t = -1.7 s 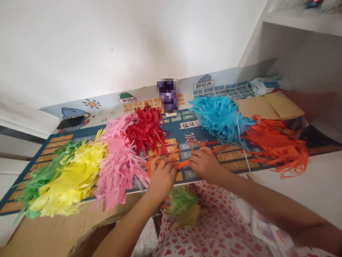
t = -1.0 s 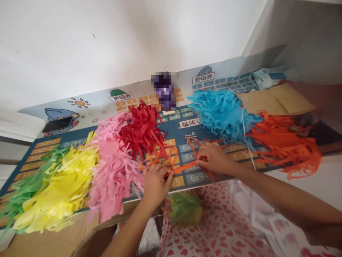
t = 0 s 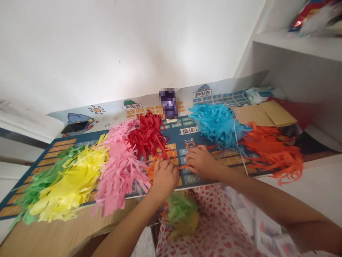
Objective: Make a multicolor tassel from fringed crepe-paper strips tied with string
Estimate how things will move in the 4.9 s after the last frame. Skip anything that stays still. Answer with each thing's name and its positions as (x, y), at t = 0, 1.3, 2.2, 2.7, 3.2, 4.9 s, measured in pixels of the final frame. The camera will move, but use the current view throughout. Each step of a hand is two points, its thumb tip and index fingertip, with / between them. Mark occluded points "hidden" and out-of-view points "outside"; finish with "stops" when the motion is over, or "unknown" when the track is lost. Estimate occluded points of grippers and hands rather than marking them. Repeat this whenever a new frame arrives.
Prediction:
orange fringed crepe-paper strip: (183, 167) (185, 168) (194, 193) (194, 210) (192, 202) (176, 196)
left hand: (178, 170)/(178, 171) (175, 174)/(181, 170) (181, 191)/(186, 190) (184, 186)/(188, 186) (190, 184)/(192, 183) (173, 167)/(174, 173)
right hand: (187, 165)/(188, 165) (192, 164)/(192, 163) (186, 187)/(186, 188) (187, 185)/(190, 186) (190, 178)/(193, 177) (188, 124)/(190, 121)

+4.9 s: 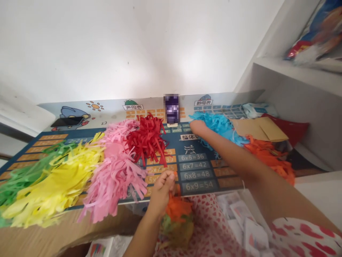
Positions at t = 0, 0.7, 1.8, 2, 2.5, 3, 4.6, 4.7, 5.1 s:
orange fringed crepe-paper strip: (176, 205) (179, 210) (189, 206) (188, 203) (189, 199) (186, 210) (190, 199) (189, 198) (188, 209)
white string: (244, 184) (244, 184) (244, 184) (244, 184) (244, 184) (244, 184) hidden (238, 142) (234, 156)
left hand: (175, 174)/(174, 180) (182, 182)/(185, 186) (187, 186)/(188, 187) (188, 188)/(189, 190) (191, 190)/(190, 186) (188, 187)/(186, 186) (189, 182)/(189, 182) (187, 179)/(187, 180) (183, 183)/(179, 183)
right hand: (189, 131)/(191, 129) (187, 181)/(187, 179) (193, 183)/(193, 184) (193, 184)/(192, 187) (194, 185)/(194, 189) (193, 187)/(191, 187) unknown

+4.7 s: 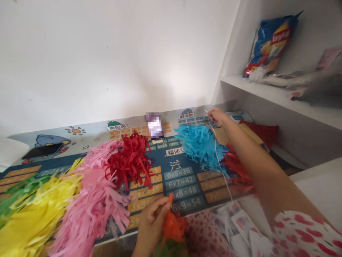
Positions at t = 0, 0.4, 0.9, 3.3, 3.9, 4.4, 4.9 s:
orange fringed crepe-paper strip: (173, 224) (170, 239) (167, 241) (167, 255) stops
white string: (217, 154) (209, 171) (207, 181) hidden (225, 164) stops
left hand: (170, 202)/(172, 202) (164, 208)/(162, 207) (161, 213)/(159, 211) (154, 204)/(158, 201) (138, 160)/(134, 160) (172, 164)/(171, 160) (189, 169)/(189, 165)
right hand: (206, 110)/(206, 112) (176, 207)/(176, 213) (171, 213)/(170, 217) unknown

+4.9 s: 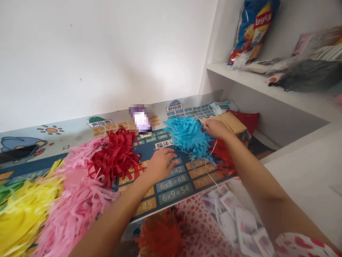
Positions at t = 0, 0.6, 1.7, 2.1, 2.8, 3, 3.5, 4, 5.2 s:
blue fringed crepe-paper strip: (197, 133) (196, 134) (156, 178) (159, 178) (161, 176) (168, 178) (168, 177) (165, 179) (162, 173)
left hand: (176, 160)/(176, 156) (177, 165)/(177, 161) (158, 196)/(161, 182) (156, 198)/(159, 195) (160, 198)/(164, 195) (160, 197)/(164, 194) (163, 196)/(160, 191) (163, 196)/(160, 188) (154, 177)/(151, 179)
right hand: (205, 128)/(205, 129) (206, 121)/(205, 122) (163, 191)/(166, 185) (143, 131)/(145, 119) (167, 195)/(171, 193) (183, 172)/(186, 173) (177, 179)/(179, 170) (170, 188)/(169, 175) (167, 168)/(170, 169)

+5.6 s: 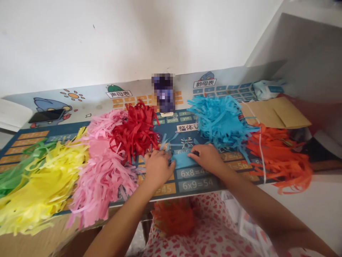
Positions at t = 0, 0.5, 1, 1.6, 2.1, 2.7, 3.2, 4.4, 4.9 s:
left hand: (174, 160)/(170, 163) (178, 167)/(181, 167) (176, 168)/(177, 165) (171, 158)/(170, 162) (172, 156)/(171, 155) (178, 158)/(176, 161) (172, 166)/(174, 166) (179, 164)/(179, 163) (181, 163)/(179, 161)
right hand: (188, 154)/(191, 155) (196, 149)/(197, 146) (195, 162)/(192, 160) (190, 152)/(194, 154) (189, 151)/(192, 150) (187, 157)/(188, 156) (193, 156)/(193, 157) (189, 157)/(191, 158) (187, 158)/(190, 159)

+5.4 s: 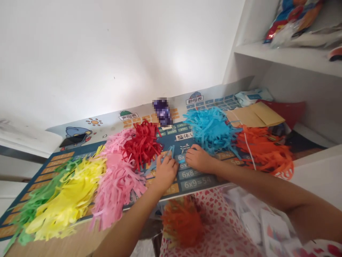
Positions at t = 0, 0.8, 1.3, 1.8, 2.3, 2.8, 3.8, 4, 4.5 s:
blue fringed crepe-paper strip: (181, 161) (183, 164) (184, 165) (185, 163) (185, 165) (198, 207) (186, 202) (187, 196) (186, 198)
left hand: (177, 165)/(178, 165) (176, 168)/(176, 169) (176, 166)/(175, 167) (184, 168)/(183, 169) (183, 167)/(183, 169) (184, 194)/(188, 189) (177, 189)/(180, 186) (178, 189)/(181, 187) (181, 188)/(185, 182)
right hand: (187, 160)/(189, 161) (191, 162)/(194, 163) (192, 161)/(193, 161) (188, 161)/(191, 162) (187, 164)/(189, 167) (186, 191)/(190, 195) (186, 185)/(185, 180) (189, 182)/(185, 180) (189, 188)/(182, 183)

